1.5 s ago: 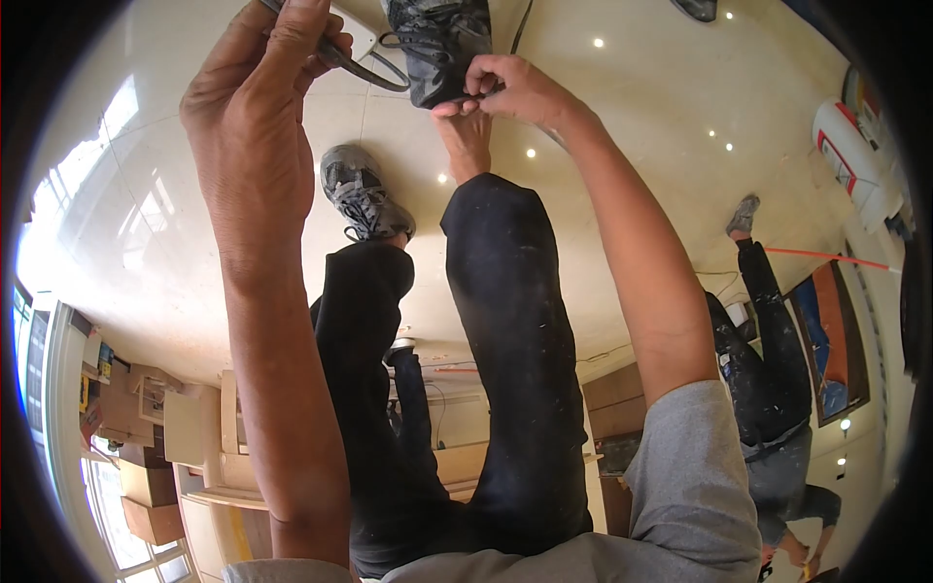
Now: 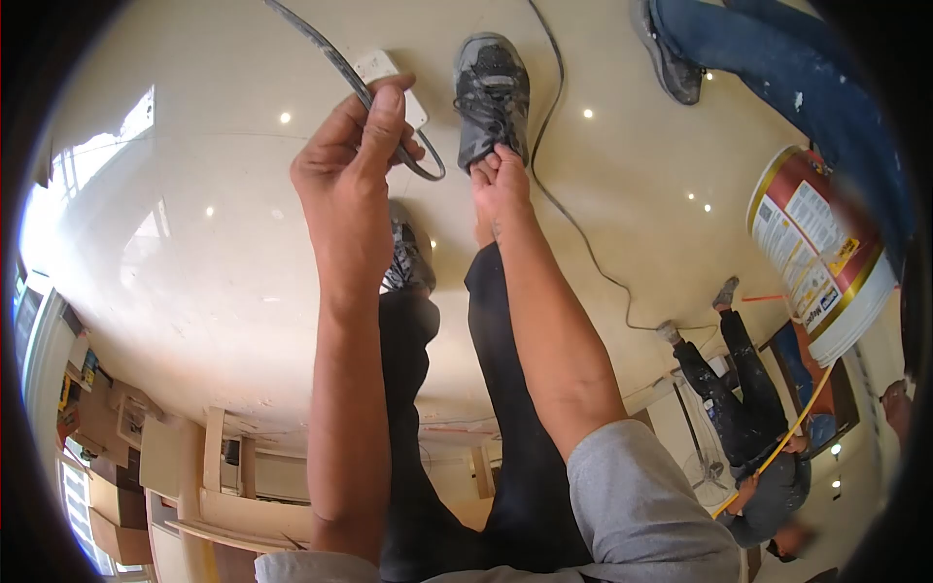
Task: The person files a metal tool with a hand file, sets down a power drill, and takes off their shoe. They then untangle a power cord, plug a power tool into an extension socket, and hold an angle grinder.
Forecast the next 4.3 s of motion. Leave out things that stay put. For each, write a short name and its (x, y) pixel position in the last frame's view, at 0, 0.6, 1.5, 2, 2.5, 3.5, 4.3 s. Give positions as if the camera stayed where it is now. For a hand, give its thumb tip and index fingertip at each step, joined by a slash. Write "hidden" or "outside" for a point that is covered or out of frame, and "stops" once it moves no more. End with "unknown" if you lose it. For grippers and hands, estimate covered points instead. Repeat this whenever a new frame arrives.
gray and black sneaker: (491, 99) (492, 118) (877, 189) (638, 162) (666, 185) hidden hidden
white power strip with cord: (394, 85) (363, 148) (293, 145) (311, 104) (323, 107) hidden hidden
left hand: (392, 91)/(412, 86) (351, 165)/(376, 145) (201, 181)/(226, 143) (217, 153)/(251, 122) (257, 150)/(292, 123) unknown
right hand: (494, 141)/(499, 153) (515, 148)/(507, 137) (838, 151)/(833, 168) (659, 133)/(628, 102) (684, 178)/(656, 152) unknown

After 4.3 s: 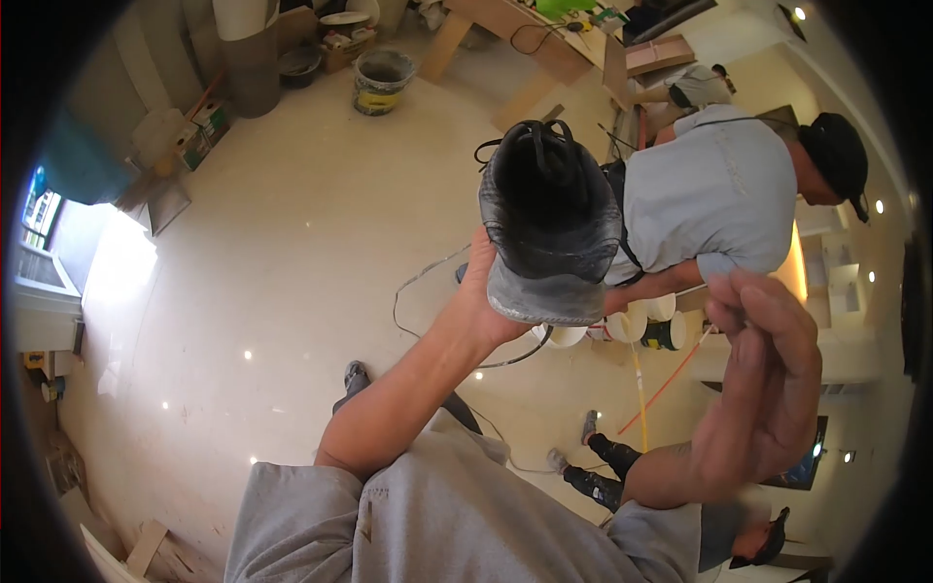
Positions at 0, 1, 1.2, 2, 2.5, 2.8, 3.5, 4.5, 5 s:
gray and black sneaker: (545, 219) (528, 275) (528, 280) (514, 271) (525, 279) (527, 285) (531, 293) (456, 277) (453, 276)
left hand: (503, 199)/(563, 196) (553, 300)/(551, 293) (546, 309)/(547, 297) (558, 317)/(547, 285) (568, 334)/(552, 299) (562, 332)/(555, 303) (556, 316)/(556, 298) (440, 271)/(476, 288) (436, 272)/(473, 289)
right hand: (750, 339)/(748, 285) (525, 278)/(519, 246) (535, 299)/(525, 269) (499, 290)/(507, 260) (505, 293)/(510, 268) (509, 299)/(512, 275) (532, 317)/(528, 293) (541, 311)/(531, 336) (524, 304)/(512, 320)

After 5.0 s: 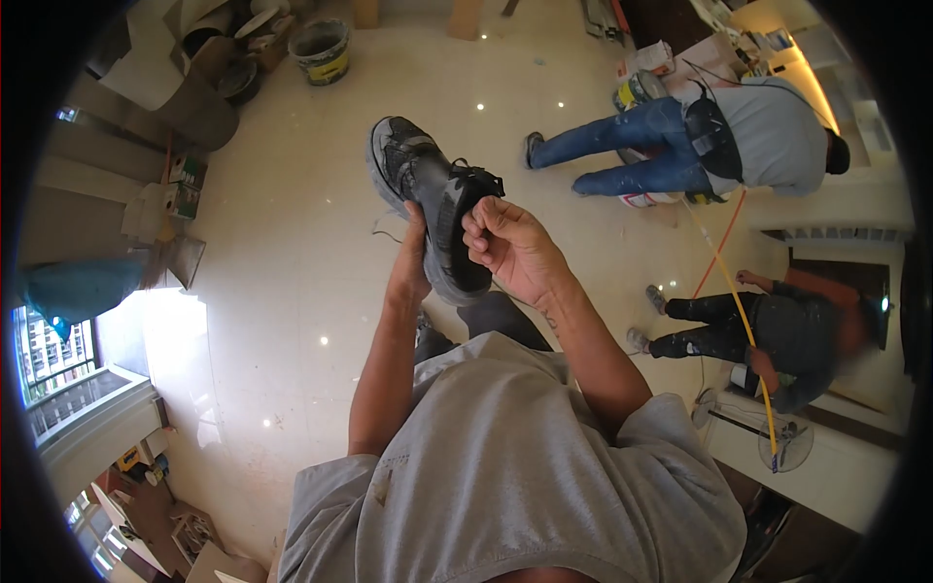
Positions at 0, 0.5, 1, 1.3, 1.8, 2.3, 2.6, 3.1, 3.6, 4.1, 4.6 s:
gray and black sneaker: (432, 197) (432, 198) (431, 200) (431, 201) (447, 209) (466, 288) (422, 290) (391, 293) stops
white power strip with cord: hidden hidden hidden hidden hidden (362, 259) (338, 262) (361, 309) (325, 338) (325, 345) (327, 354)
left hand: (403, 202)/(457, 201) (404, 203)/(455, 206) (405, 202)/(459, 205) (405, 203)/(460, 208) (413, 217)/(425, 218) (352, 251)/(344, 255) (354, 273)/(341, 272) (344, 308)/(336, 299) (355, 333)/(358, 330) (352, 346)/(358, 344) (351, 350)/(357, 349)
right hand: (491, 201)/(485, 221) (483, 200)/(483, 223) (478, 197)/(476, 213) (495, 181)/(476, 213) (486, 206)/(482, 212) (461, 270)/(466, 274) (432, 279)/(432, 283) (420, 281)/(421, 294) (354, 315)/(362, 327) (353, 331)/(364, 339) (348, 337)/(360, 346)

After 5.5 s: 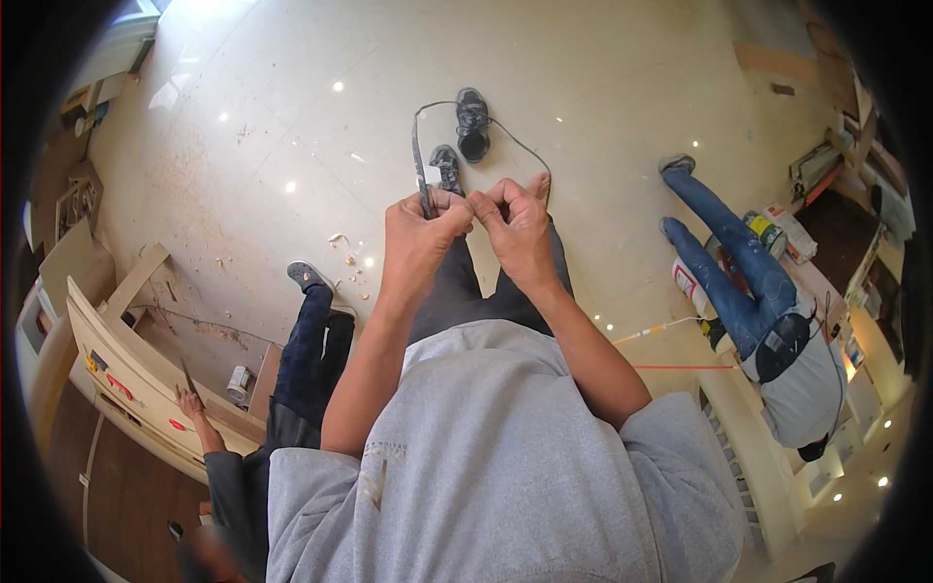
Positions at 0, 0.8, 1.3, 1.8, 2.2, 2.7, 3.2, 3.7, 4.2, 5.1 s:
white power strip with cord: (430, 175) (421, 154) (423, 162) (404, 146) (391, 141) (396, 153) (386, 160) (344, 209) (314, 233) (327, 270)
left hand: (467, 209)/(466, 210) (457, 215)/(458, 212) (466, 219)/(469, 199) (448, 204)/(455, 192) (434, 196)/(444, 188) (432, 199)/(441, 184) (423, 200)/(435, 200) (388, 256)/(392, 249) (363, 288)/(368, 282) (369, 315)/(372, 311)
right hand: (472, 196)/(484, 211) (488, 193)/(491, 218) (475, 206)/(486, 222) (459, 198)/(468, 210) (448, 190)/(463, 208) (442, 191)/(458, 206) (438, 209)/(439, 221) (404, 228)/(402, 251) (370, 262)/(377, 283) (374, 296)/(385, 311)

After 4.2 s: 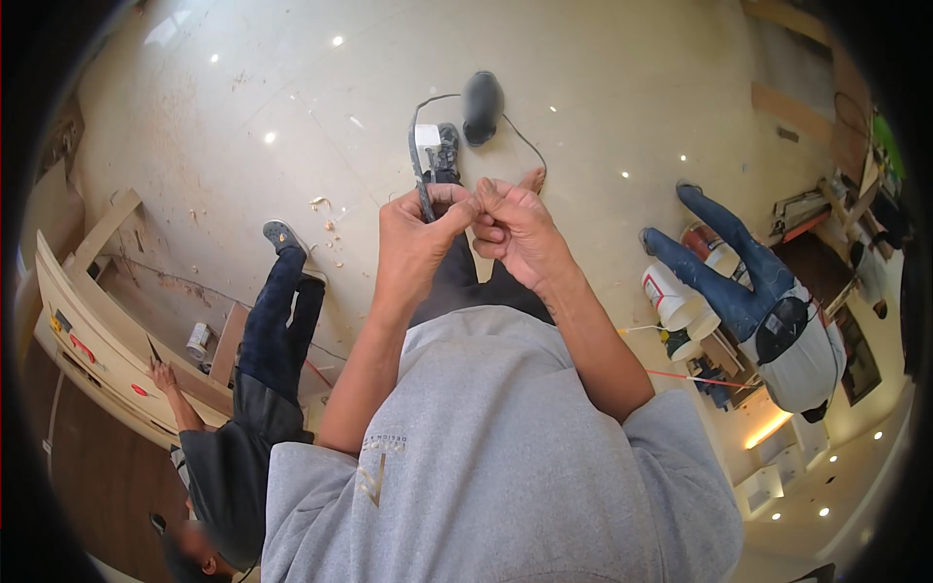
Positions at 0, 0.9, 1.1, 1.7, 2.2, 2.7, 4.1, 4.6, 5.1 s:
white power strip with cord: (427, 136) (417, 184) (415, 181) (441, 182) (454, 176) (462, 166) (482, 110) (478, 114) (470, 117)
left hand: (476, 204)/(473, 202) (459, 240)/(455, 240) (456, 241)/(453, 240) (475, 244)/(470, 246) (487, 229)/(484, 229) (493, 231)/(494, 226) (506, 166)/(515, 173) (515, 172)/(511, 167) (513, 172)/(509, 170)
right hand: (487, 179)/(483, 205) (463, 223)/(465, 243) (459, 224)/(466, 241) (475, 233)/(483, 245) (491, 215)/(499, 228) (515, 205)/(518, 231) (537, 156)/(540, 179) (526, 151)/(529, 174) (514, 158)/(517, 176)

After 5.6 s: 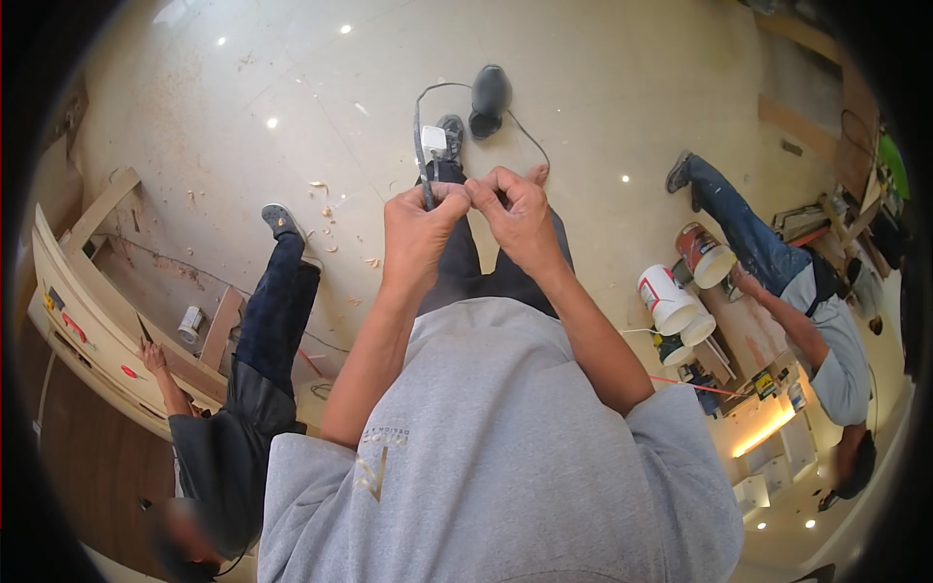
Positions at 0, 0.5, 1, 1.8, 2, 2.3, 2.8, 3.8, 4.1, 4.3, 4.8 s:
white power strip with cord: (433, 137) (432, 137) (447, 112) hidden hidden hidden (807, 270) (888, 213) (884, 187) (882, 188) (875, 191)
left hand: (464, 195)/(464, 200) (477, 188)/(475, 171) (489, 204)/(486, 176) (550, 167)/(547, 146) (624, 172)/(617, 145) (849, 233)/(823, 186) unknown
right hand: (473, 184)/(479, 199) (497, 179)/(510, 207) (500, 190)/(518, 216) (599, 206)/(592, 223) (582, 221)/(591, 200) (593, 149)/(598, 124) (783, 216)/(778, 216) (878, 257)/(878, 251) (869, 215)/(869, 209) (864, 193)/(865, 190) (860, 189)/(862, 188)

